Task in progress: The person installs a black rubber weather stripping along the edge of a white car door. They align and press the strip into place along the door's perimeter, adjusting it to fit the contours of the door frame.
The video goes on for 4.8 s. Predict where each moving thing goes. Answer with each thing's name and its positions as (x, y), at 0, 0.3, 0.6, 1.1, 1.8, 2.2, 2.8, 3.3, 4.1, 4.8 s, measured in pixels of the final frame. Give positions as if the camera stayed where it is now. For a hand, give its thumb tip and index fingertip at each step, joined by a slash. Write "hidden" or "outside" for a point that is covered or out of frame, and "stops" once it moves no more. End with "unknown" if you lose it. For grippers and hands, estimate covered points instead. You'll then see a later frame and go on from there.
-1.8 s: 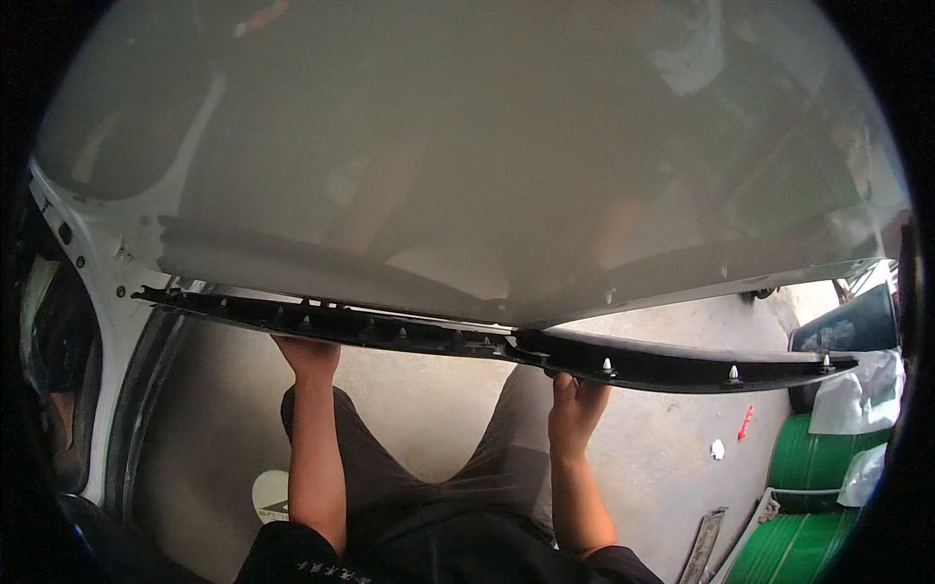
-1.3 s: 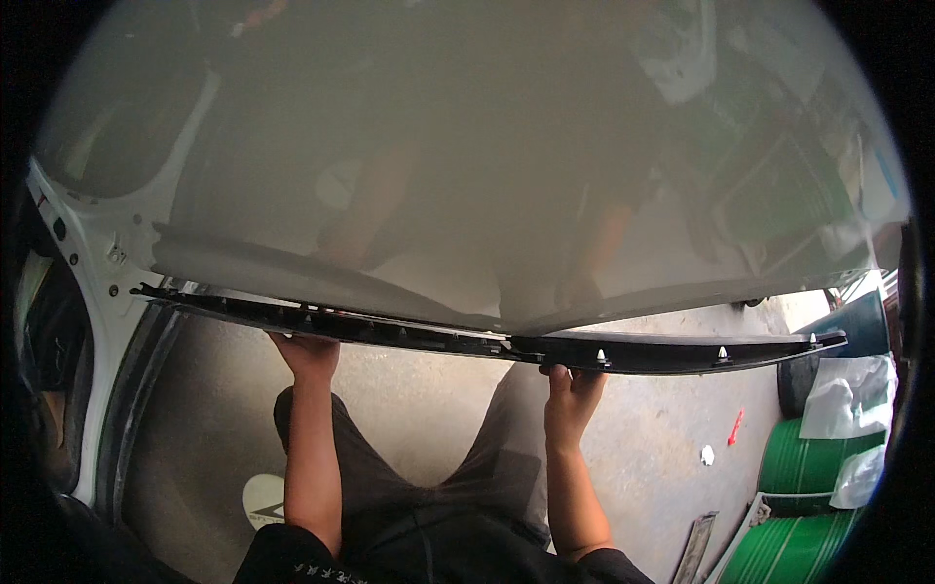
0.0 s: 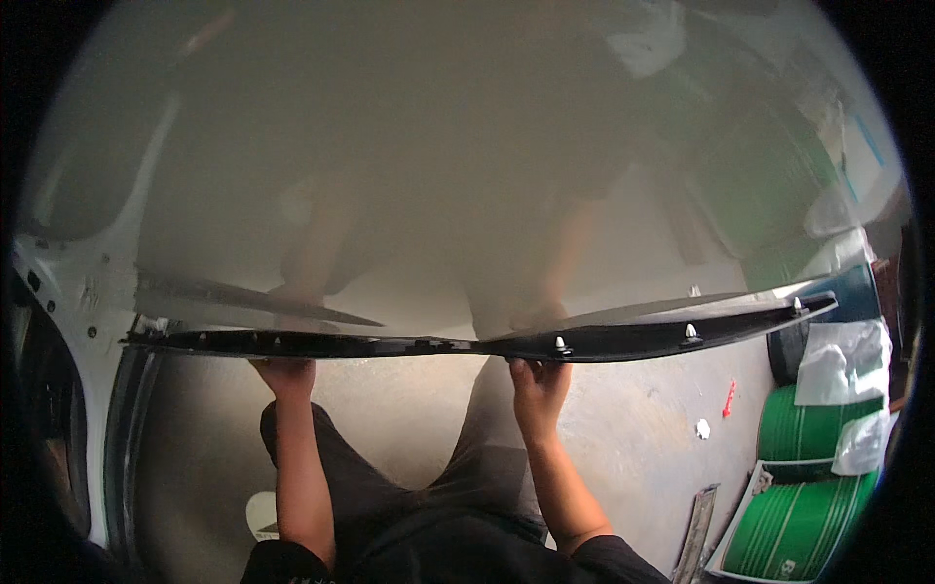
left hand: (249, 339)/(274, 312) (250, 333)/(277, 306) (251, 333)/(278, 305) (248, 329)/(275, 300) (244, 317)/(269, 294) (246, 324)/(268, 303) (248, 325)/(271, 299) (243, 328)/(271, 297) (250, 326)/(274, 299) (252, 321)/(274, 302)
right hand: (510, 363)/(538, 336) (514, 367)/(540, 339) (516, 368)/(545, 335) (496, 356)/(501, 341) (483, 357)/(488, 343) (492, 360)/(496, 347) (495, 356)/(501, 338) (497, 357)/(506, 336) (509, 361)/(511, 347) (512, 355)/(509, 355)

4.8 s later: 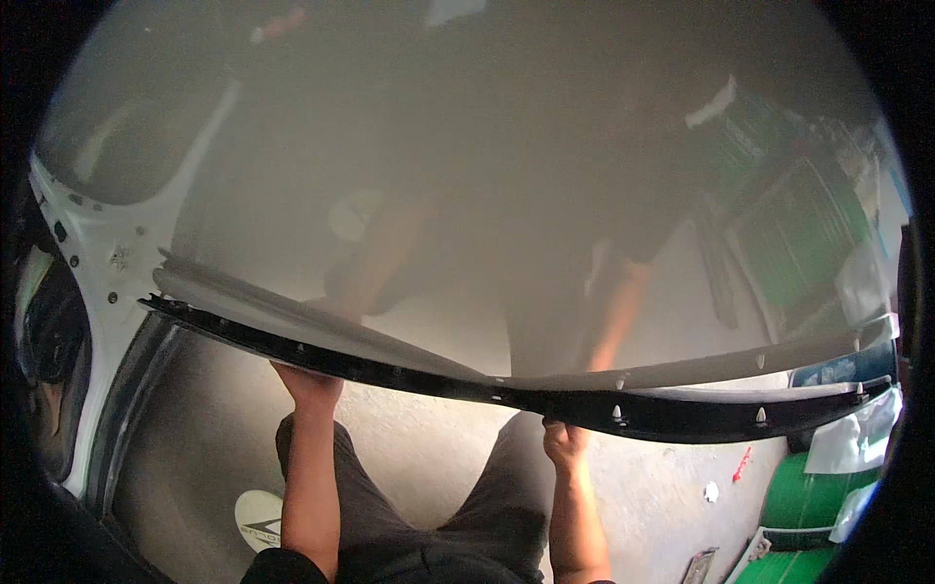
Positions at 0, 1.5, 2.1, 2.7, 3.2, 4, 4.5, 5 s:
long black door trim strip: (494, 394) (528, 396) (524, 397) (530, 398) (531, 402) (483, 395) (464, 393) (456, 388)
left hand: (278, 332)/(304, 316) (273, 351)/(302, 329) (275, 353)/(306, 328) (275, 356)/(304, 331) (272, 350)/(306, 327) (262, 347)/(304, 319) (268, 351)/(307, 324) (297, 334)/(321, 313)
right hand: (548, 409)/(544, 408) (664, 394)/(663, 369) (695, 420)/(684, 367) (713, 404)/(699, 363) (735, 427)/(729, 360) (603, 389)/(590, 347) (588, 384)/(573, 372) (585, 382)/(566, 372)

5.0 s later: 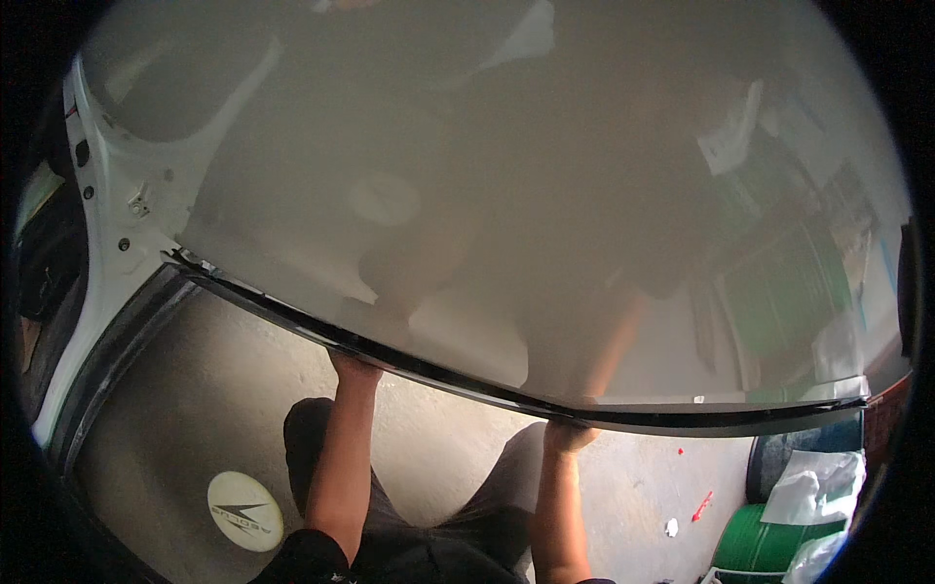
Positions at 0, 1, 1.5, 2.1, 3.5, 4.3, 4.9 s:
long black door trim strip: (489, 394) (493, 396) (487, 392) (460, 388) (468, 390) (454, 379) (480, 390)
left hand: (330, 317)/(358, 301) (344, 323)/(360, 318) (299, 301)/(330, 284) (286, 308)/(303, 291) (285, 287)/(307, 269) (255, 303)/(287, 285) (270, 324)/(317, 297)
right hand: (603, 403)/(587, 392) (545, 387)/(568, 366) (552, 391)/(561, 385) (576, 400)/(557, 392) (576, 414)/(572, 388) (580, 408)/(577, 395) (587, 402)/(571, 405)

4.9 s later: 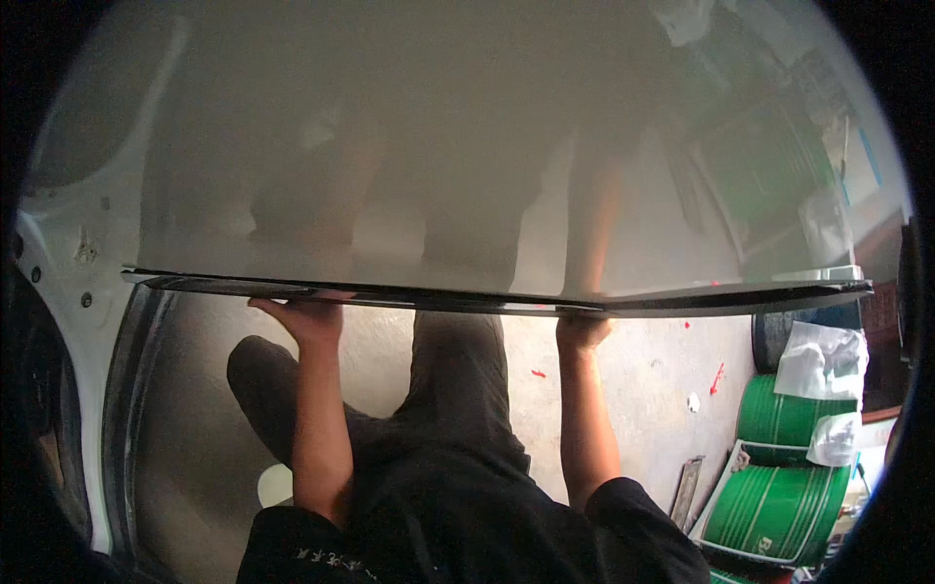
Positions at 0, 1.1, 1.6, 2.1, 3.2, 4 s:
long black door trim strip: (497, 304) (500, 308) (500, 305) (478, 302) (393, 308) (260, 230)
left hand: (247, 304)/(288, 253) (349, 297)/(358, 278) (340, 299)/(349, 282) (387, 295)/(386, 280) (249, 282)/(264, 266) (239, 267)/(247, 244)
right hand: (606, 293)/(591, 299) (521, 406)/(533, 410) (501, 363)/(521, 361) (417, 379)/(413, 361) (269, 349)/(269, 343) (176, 336)/(183, 327)

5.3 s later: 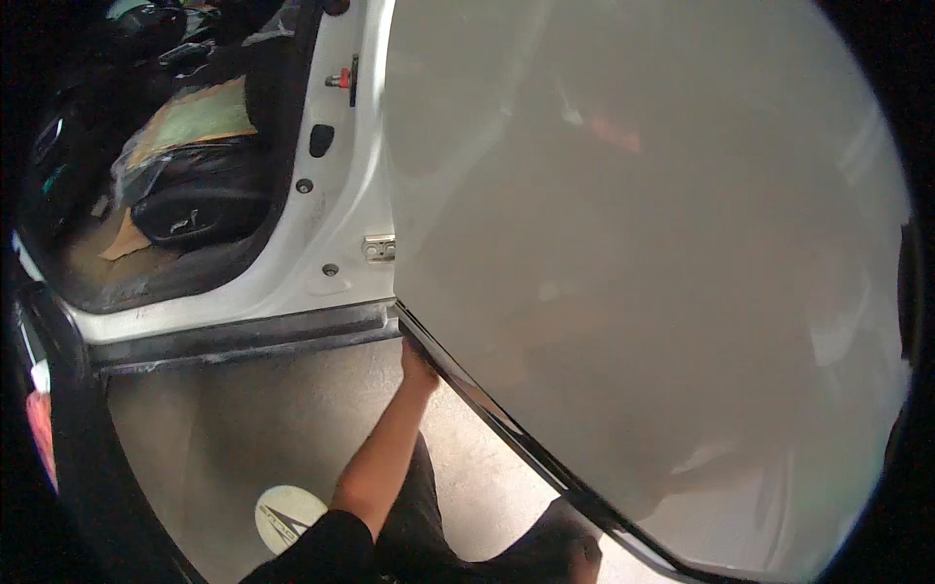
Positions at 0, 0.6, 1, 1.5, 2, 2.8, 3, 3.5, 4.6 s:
long black door trim strip: (562, 479) (530, 456) (513, 423) (518, 430) (543, 456) (559, 475) (565, 478) (567, 491) (562, 490)
left hand: (406, 322)/(428, 312) (398, 309)/(412, 315) (403, 314)/(417, 317) (400, 316)/(413, 317) (427, 358)/(421, 318) (424, 353)/(422, 318) (424, 357)/(426, 329) (412, 366)/(418, 346) (411, 355)/(415, 341)
right hand: (567, 543)/(571, 539) (466, 467)/(470, 460) (471, 418)/(460, 423) (478, 418)/(457, 425) (474, 419)/(496, 411) (541, 448)/(540, 428) (611, 503)/(613, 480) (638, 537)/(649, 514) (626, 526)/(639, 505)

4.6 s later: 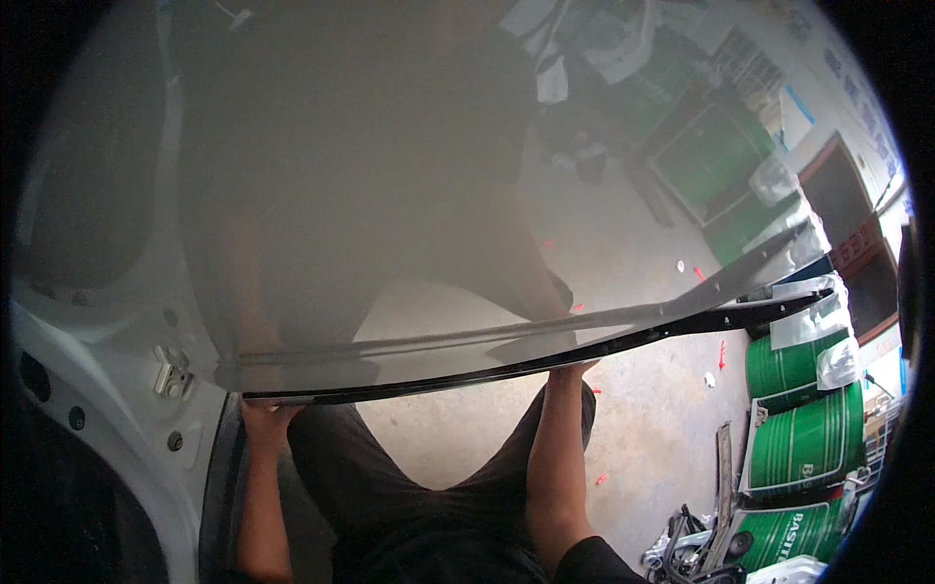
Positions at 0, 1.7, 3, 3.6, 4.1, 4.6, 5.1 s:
long black door trim strip: (541, 364) (505, 370) (516, 370) (529, 364) (523, 361) (532, 362) (533, 362)
left hand: (293, 401)/(280, 382) (288, 397)/(258, 372) (267, 395)/(270, 373) (276, 375)/(301, 349) (273, 369)/(294, 343) (272, 371)/(294, 345) (260, 375)/(275, 356)
right hand: (608, 332)/(598, 307) (578, 321)/(568, 299) (577, 331)/(566, 311) (585, 333)/(567, 309) (577, 330)/(552, 306) (579, 332)/(554, 311) (575, 336)/(553, 316)

